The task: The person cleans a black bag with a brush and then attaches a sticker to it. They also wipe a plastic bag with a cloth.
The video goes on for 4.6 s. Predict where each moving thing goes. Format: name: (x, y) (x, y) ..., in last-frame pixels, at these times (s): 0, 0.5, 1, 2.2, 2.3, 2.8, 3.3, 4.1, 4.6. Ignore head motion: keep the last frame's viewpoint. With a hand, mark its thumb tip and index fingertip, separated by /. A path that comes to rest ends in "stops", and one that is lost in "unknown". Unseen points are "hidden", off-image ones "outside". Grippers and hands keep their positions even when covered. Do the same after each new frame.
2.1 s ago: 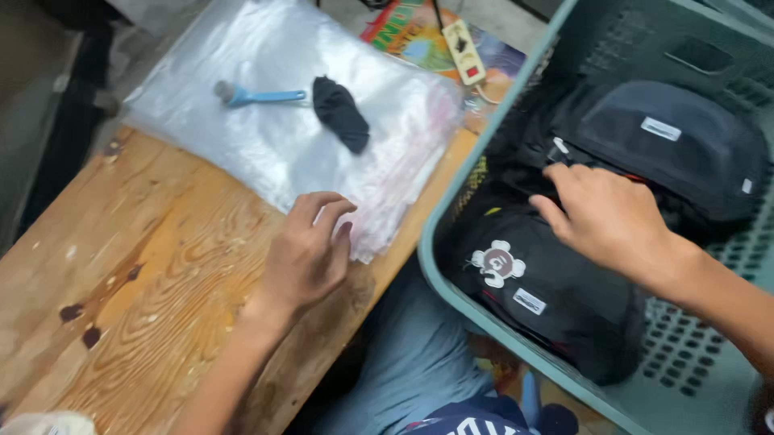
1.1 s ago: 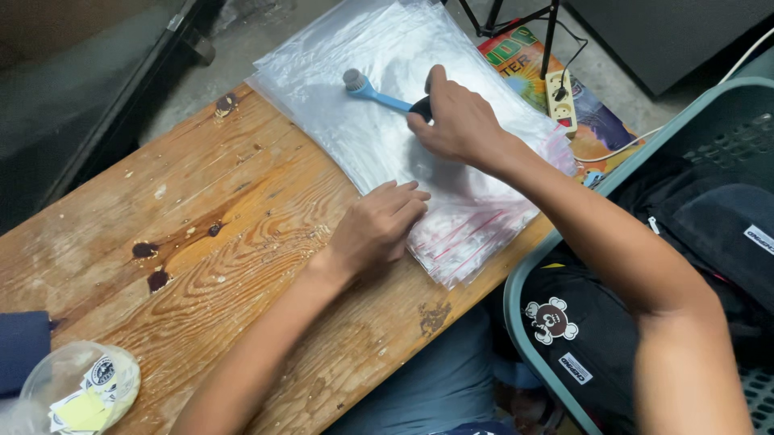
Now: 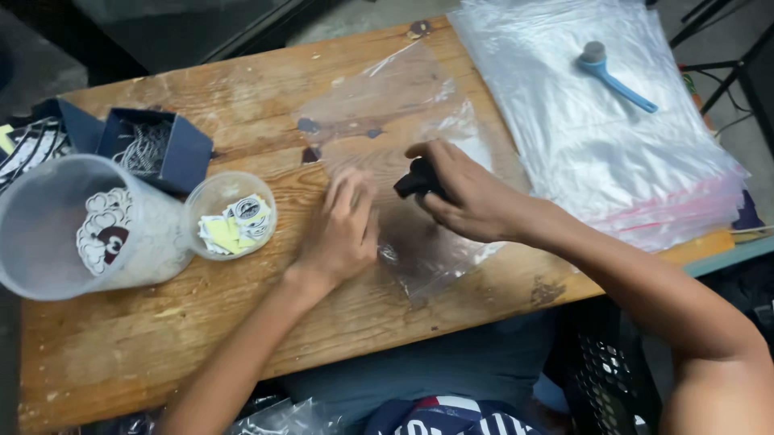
black cloth: (420, 180) (372, 309) (367, 251) (357, 143) (375, 76) (364, 239) (412, 96) (375, 264) (403, 232)
clear plastic zip bag: (405, 169) (427, 167) (419, 170) (412, 170) stops
left hand: (372, 215)/(378, 190) (355, 204)/(366, 169) (398, 291)/(345, 182) (390, 290)/(351, 184) (388, 291)/(351, 182) (379, 281)/(346, 178) (381, 276)/(347, 180) (377, 294)/(359, 194) (390, 297)/(363, 195)
right hand: (422, 198)/(409, 155) (400, 308)/(383, 304) (388, 267)/(379, 249) (372, 160)/(372, 147) (385, 88)/(390, 77) (387, 250)/(380, 243) (433, 113)/(434, 95) (406, 298)/(393, 273) (425, 253)/(415, 238)

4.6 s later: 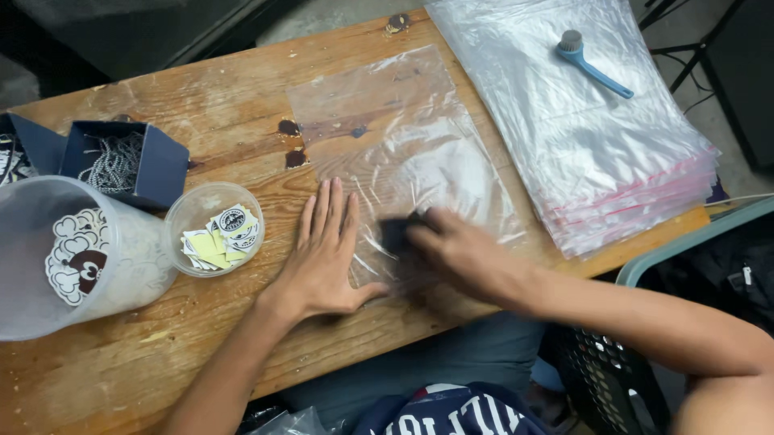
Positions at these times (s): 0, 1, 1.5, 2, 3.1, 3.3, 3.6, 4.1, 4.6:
black cloth: (400, 232) (382, 335) (546, 155) (510, 167) (378, 326) (374, 255) (331, 214) (307, 127) (337, 122)
clear plastic zip bag: (404, 169) (404, 169) (424, 194) (403, 152) (393, 172) stops
left hand: (391, 298)/(355, 197) (343, 257)/(364, 204) (374, 225)/(378, 224) (277, 92)/(295, 110) (331, 224)/(332, 180) (352, 280)/(325, 184) (376, 299)/(309, 195) (376, 294)/(320, 197) (375, 299)/(329, 192)
right hand: (422, 251)/(411, 237) (396, 340)/(390, 335) (564, 132)/(555, 129) (489, 143)/(493, 153) (398, 341)/(369, 332) (401, 257)/(372, 243) (338, 235)/(329, 226) (320, 123)/(312, 116) (351, 126)/(338, 108)

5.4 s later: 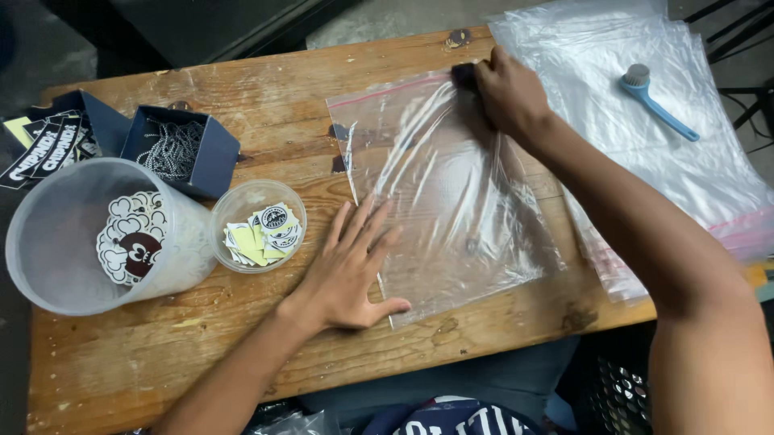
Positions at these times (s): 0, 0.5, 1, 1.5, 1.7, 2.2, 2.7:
black cloth: (467, 80) (435, 216) (434, 266) (429, 231) (367, 353) (504, 243) (586, 224)
clear plastic zip bag: (440, 191) (440, 191) (440, 191) (440, 191) (440, 191) (435, 192) (443, 144)
left hand: (411, 309)/(402, 225) (416, 317)/(404, 234) (411, 312)/(420, 255) (393, 257)/(409, 227) (385, 259)/(411, 227) (404, 269)/(402, 259) (343, 133)/(359, 137)
right hand: (484, 78)/(492, 79) (452, 244)/(456, 223) (451, 296)/(450, 277) (436, 260)/(436, 249) (401, 365)/(379, 362) (521, 225)/(513, 230) (602, 239)/(560, 214)

